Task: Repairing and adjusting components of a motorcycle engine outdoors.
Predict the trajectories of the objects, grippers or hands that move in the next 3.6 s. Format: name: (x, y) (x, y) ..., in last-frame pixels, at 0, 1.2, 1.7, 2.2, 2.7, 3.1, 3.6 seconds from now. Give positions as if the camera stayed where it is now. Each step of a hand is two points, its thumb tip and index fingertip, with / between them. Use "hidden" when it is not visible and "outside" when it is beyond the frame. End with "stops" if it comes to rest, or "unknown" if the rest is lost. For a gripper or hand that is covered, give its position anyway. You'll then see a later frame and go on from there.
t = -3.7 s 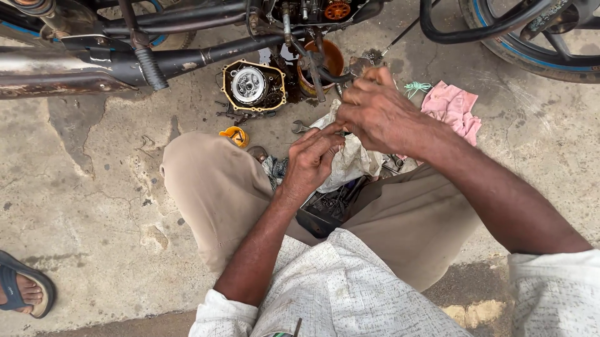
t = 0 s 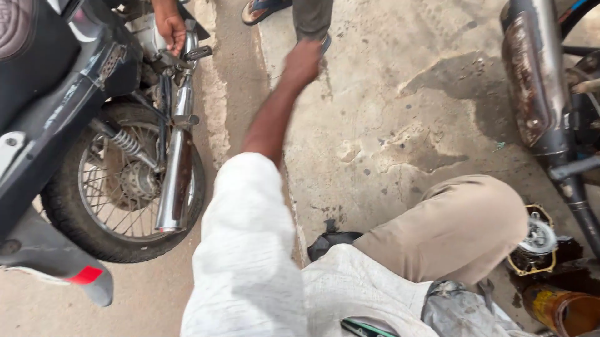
left hand: (318, 56)/(318, 48) (387, 150)/(396, 140) outside outside (553, 331)/outside outside outside

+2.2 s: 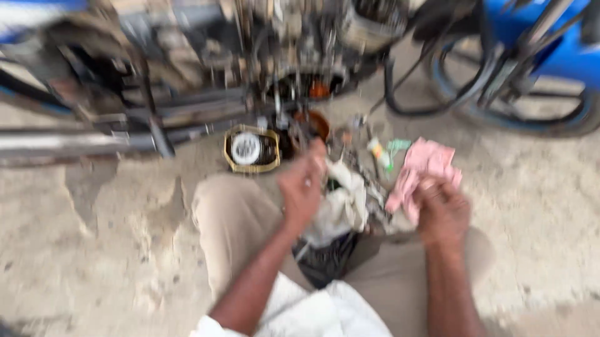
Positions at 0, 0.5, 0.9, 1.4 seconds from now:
small white strip: hidden (368, 197) (348, 168) (352, 172)
thin metal rod tool: (366, 189) (366, 185) (375, 184) (390, 182)
left hand: (317, 166)/(320, 151) (295, 185)/(303, 172) (336, 166)/(337, 147) (332, 146)/(340, 145)
right hand: (422, 186)/(419, 181) (380, 195)/(376, 190) (360, 187)/(356, 181) (361, 182)/(362, 182)

